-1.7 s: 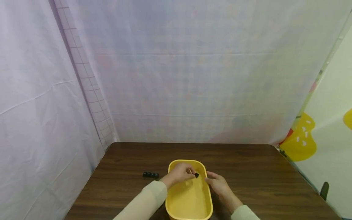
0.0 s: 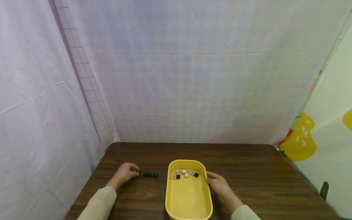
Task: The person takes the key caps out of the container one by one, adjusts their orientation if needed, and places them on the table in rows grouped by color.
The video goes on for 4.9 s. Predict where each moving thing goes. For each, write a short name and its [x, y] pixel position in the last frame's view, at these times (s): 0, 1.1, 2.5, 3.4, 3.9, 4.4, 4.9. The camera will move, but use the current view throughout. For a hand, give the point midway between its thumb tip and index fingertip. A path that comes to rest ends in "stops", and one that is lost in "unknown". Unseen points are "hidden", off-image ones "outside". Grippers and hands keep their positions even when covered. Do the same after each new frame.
left hand: [145, 170] [147, 173] [185, 162] [200, 176] [200, 179] [200, 178] [197, 174]

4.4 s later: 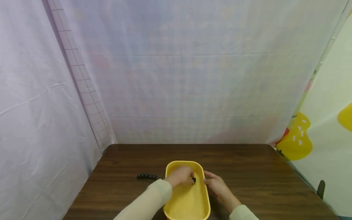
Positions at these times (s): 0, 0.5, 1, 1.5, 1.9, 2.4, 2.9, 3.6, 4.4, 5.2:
black key cap: [194, 180] [191, 175] [186, 172] [182, 168] [179, 165] [153, 161] [132, 171] [134, 176] stops
left hand: [198, 179] [195, 175] [190, 171] [192, 168] [185, 163] [159, 160] [139, 170] [141, 175] [148, 165] [180, 169]

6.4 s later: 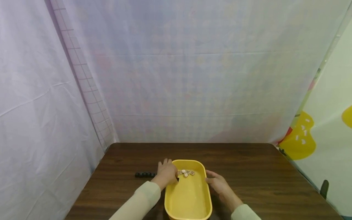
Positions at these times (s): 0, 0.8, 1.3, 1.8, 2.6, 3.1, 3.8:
black key cap: [178, 179] [180, 165] [181, 166] [181, 166] [181, 166] [180, 164] [171, 157]
left hand: [182, 178] [186, 166] [187, 166] [187, 165] [187, 165] [186, 163] [178, 155]

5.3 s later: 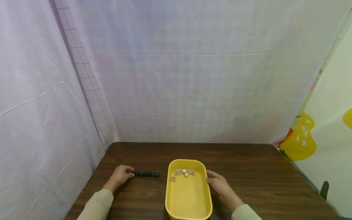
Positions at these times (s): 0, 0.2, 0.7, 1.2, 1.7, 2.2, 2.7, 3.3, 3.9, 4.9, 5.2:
beige key cap: [173, 179] [173, 179] [173, 179] [173, 179] hidden hidden hidden [173, 161] [163, 164] [153, 177] [155, 186]
left hand: [140, 171] [140, 171] [147, 161] [178, 166] [181, 175] [177, 176] [183, 174] [180, 161] [170, 163] [161, 177] [162, 185]

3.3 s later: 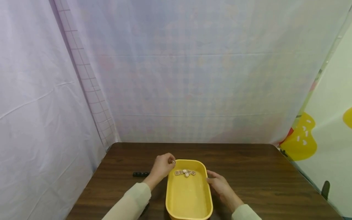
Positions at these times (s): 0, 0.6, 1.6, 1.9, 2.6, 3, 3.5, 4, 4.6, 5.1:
beige key cap: [173, 161] [164, 164] [154, 177] [156, 186] [156, 188] stops
left hand: [181, 161] [171, 163] [162, 177] [163, 185] [163, 187] [163, 188] [165, 177] [183, 166] [194, 170] [192, 174]

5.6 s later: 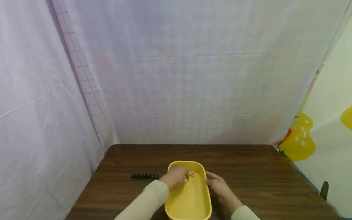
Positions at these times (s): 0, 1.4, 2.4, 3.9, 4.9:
beige key cap: [186, 180] [158, 168] [150, 190] [150, 191] hidden
left hand: [191, 177] [165, 167] [156, 190] [173, 165] [194, 169]

